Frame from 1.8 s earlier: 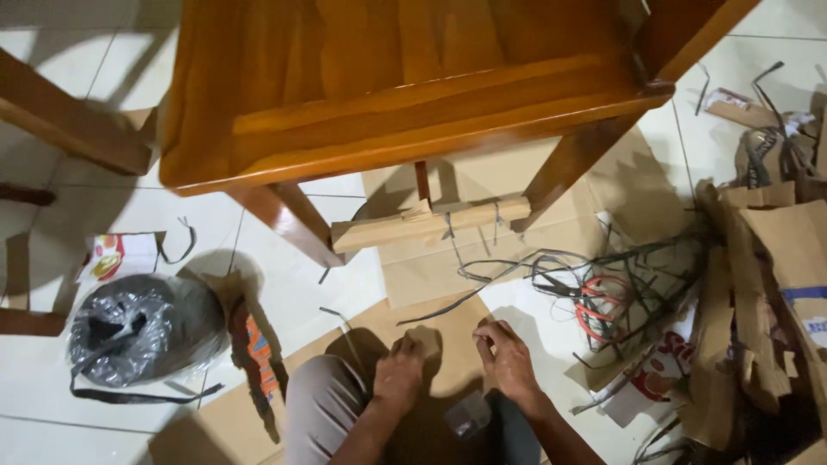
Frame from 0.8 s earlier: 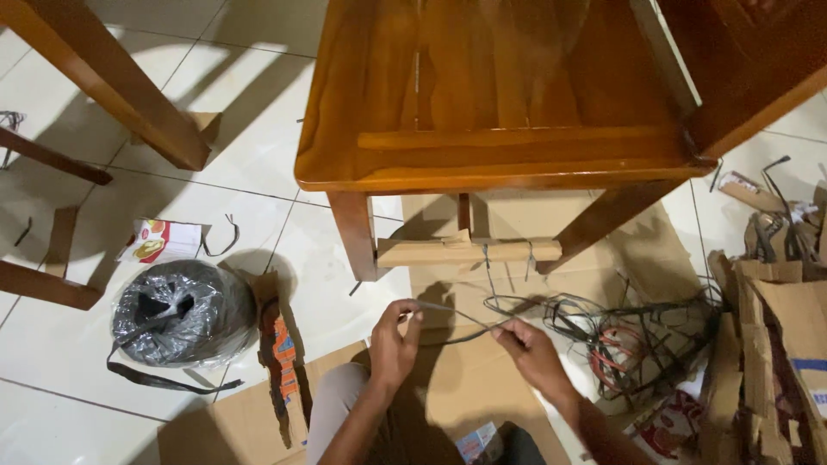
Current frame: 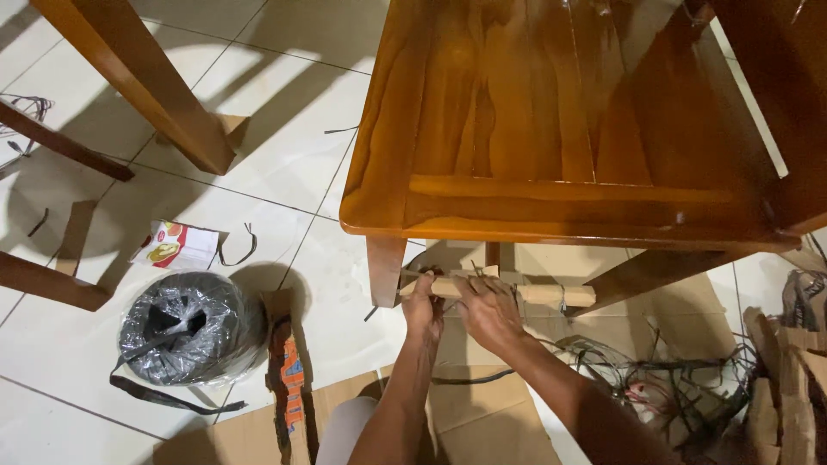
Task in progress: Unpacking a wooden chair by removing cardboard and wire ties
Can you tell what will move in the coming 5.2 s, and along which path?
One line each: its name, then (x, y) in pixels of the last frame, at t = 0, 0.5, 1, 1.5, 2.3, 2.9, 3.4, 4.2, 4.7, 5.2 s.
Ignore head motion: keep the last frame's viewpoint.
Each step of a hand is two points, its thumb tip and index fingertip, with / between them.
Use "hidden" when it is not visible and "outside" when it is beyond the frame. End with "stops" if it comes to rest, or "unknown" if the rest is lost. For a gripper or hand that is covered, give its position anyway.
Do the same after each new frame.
short black plastic tie: (447, 300) (441, 305) (440, 300) (445, 323) (444, 313) (443, 309) (442, 295) (448, 289) stops
left hand: (437, 268)/(429, 273) (434, 312)/(426, 304) (434, 284)/(432, 282) (426, 292)/(426, 293) (451, 302)/(441, 317) (443, 295)/(436, 300) (454, 286)/(444, 271) (450, 283)/(454, 277) (447, 281)/(450, 277) (446, 277)/(448, 274)
right hand: (455, 300)/(455, 279) (451, 300)/(454, 280) (451, 305)/(457, 285) (460, 349)/(455, 374) (444, 310)/(452, 309) (447, 307)/(450, 304) (443, 314)/(442, 311) (457, 290)/(456, 290) (453, 286)/(452, 280) (450, 290)/(446, 286)

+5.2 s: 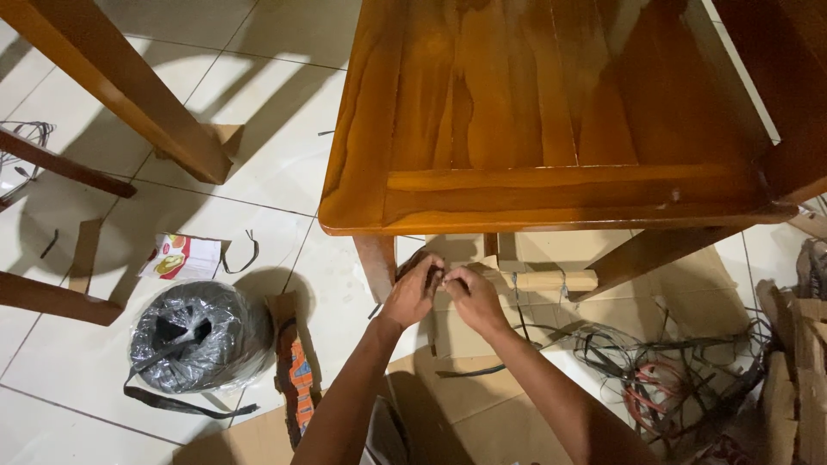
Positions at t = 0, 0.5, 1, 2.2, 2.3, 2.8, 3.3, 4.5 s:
left hand: (441, 272)/(444, 269) (442, 266)/(439, 267) (438, 261)/(431, 254) (442, 257)/(434, 266) (445, 256)/(437, 266) (442, 256)/(433, 267) (441, 291)/(441, 281) (440, 287)/(444, 285)
right hand: (448, 285)/(445, 280) (450, 283)/(447, 282) (453, 308)/(446, 299) (459, 307)/(454, 298) (462, 304)/(455, 294) (456, 309)/(447, 296) (462, 299)/(448, 291) (452, 297)/(446, 295)

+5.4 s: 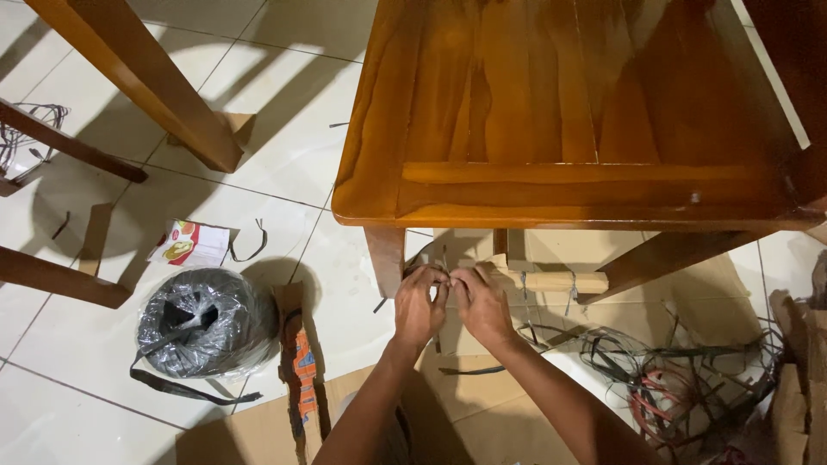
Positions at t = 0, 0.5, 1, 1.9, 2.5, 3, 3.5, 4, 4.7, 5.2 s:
glossy wooden chair: (556, 97) (556, 97) (556, 97) (556, 97) (556, 97) (556, 97) (556, 97) (557, 98) (603, 113) (627, 86)
short black plastic tie: (447, 278) (449, 279) (449, 280) (452, 277) (451, 280) (460, 286) (484, 278) stops
left hand: (445, 283)/(447, 283) (445, 285)/(446, 283) (444, 285)/(446, 283) (447, 285)/(448, 287) (446, 283)/(444, 281) (444, 283)/(446, 284) (373, 292)/(372, 287) (336, 234)/(356, 201) (351, 211)/(359, 216) (379, 172)/(397, 185)
right hand: (457, 280)/(453, 275) (457, 286)/(456, 279) (457, 291)/(457, 283) (458, 280)/(456, 281) (460, 299)/(463, 302) (484, 312)/(485, 314) (786, 254)/(775, 252) outside outside outside

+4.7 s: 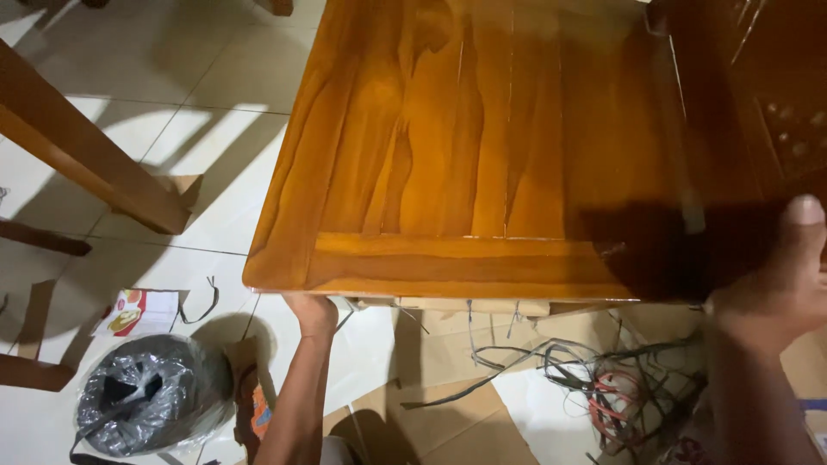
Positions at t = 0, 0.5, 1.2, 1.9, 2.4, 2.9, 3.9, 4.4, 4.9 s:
glossy wooden chair: (498, 149) (513, 124) (557, 134) (561, 117) (609, 166) (613, 180) (601, 180) (571, 188) (517, 197)
left hand: (284, 261)/(295, 264) (308, 222)/(327, 231) (356, 239)/(364, 260) (410, 268)/(436, 276) (560, 379)/(544, 336) (586, 390)/(554, 343) (409, 170)/(390, 159) (387, 212)/(369, 203) (364, 306)/(338, 310)
right hand: (812, 207)/(804, 204) (826, 152)/outside outside outside unknown

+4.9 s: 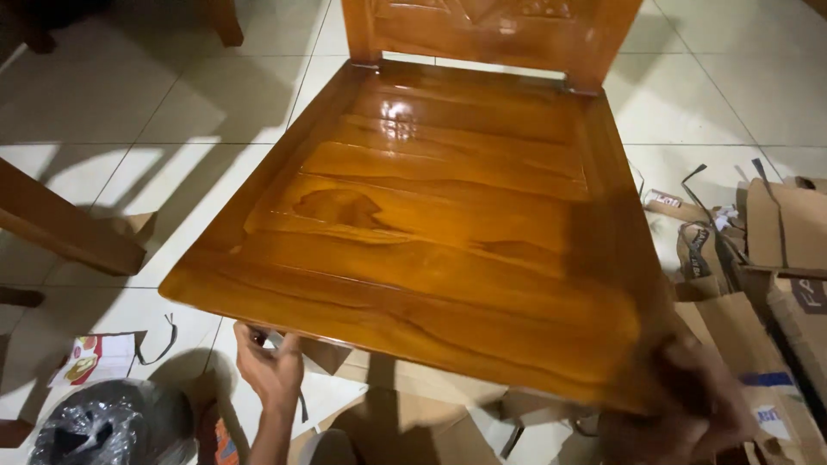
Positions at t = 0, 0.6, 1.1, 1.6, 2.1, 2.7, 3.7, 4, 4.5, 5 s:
glossy wooden chair: (446, 207) (447, 212) (442, 194) (434, 190) (445, 216) stops
cardboard piece with blue stripe: (747, 362) (747, 362) (747, 362) (747, 362) (747, 362) (743, 383) (583, 447) (561, 436) (550, 346) (547, 344)
left hand: (295, 331)/(267, 339) (334, 350)/(317, 360) (336, 344)/(319, 338) (418, 432)/(398, 412) outside outside outside outside/(525, 461) (541, 392)/(527, 391) (537, 383)/(531, 376)
right hand: (686, 401)/(678, 372) (609, 386)/(630, 379) (662, 366)/(645, 347) (603, 350)/(601, 349) (605, 406)/(582, 428) outside outside outside (585, 411)/(620, 378) (546, 376)/(583, 355)

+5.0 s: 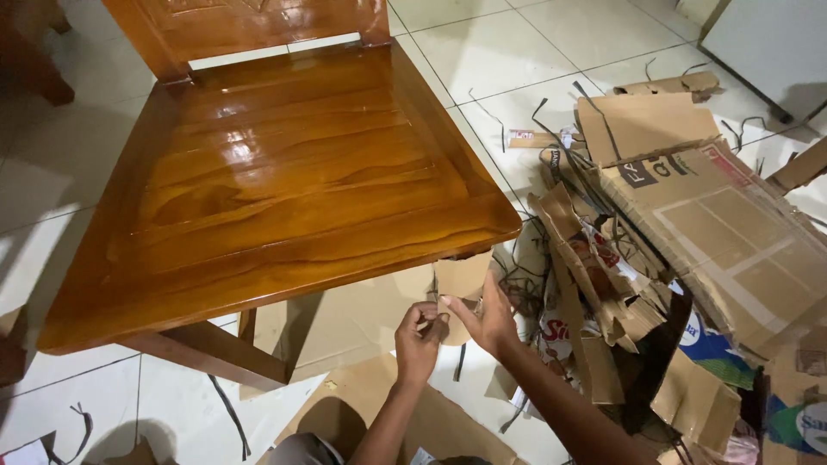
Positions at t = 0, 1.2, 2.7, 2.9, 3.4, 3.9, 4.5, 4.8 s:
cardboard piece with blue stripe: (461, 287) (408, 322) (411, 348) (411, 346) (408, 346) (410, 359) (408, 353) (406, 345)
long black plastic tie: hidden (462, 261) (462, 261) (462, 261) (462, 261) (468, 263) (463, 266) (531, 276)
left hand: (444, 315)/(438, 311) (433, 332)/(421, 298) (385, 348)/(385, 355) (387, 344)/(392, 345) (391, 337)/(397, 319) (392, 338)/(395, 320) (391, 326)/(394, 310) (377, 322)/(380, 304)
right hand: (444, 305)/(470, 277) (398, 343)/(411, 314) (398, 359)/(420, 323) (403, 360)/(425, 319) (406, 363)/(423, 322) (489, 314)/(492, 298) (505, 286)/(512, 272) (614, 284)/(610, 289)

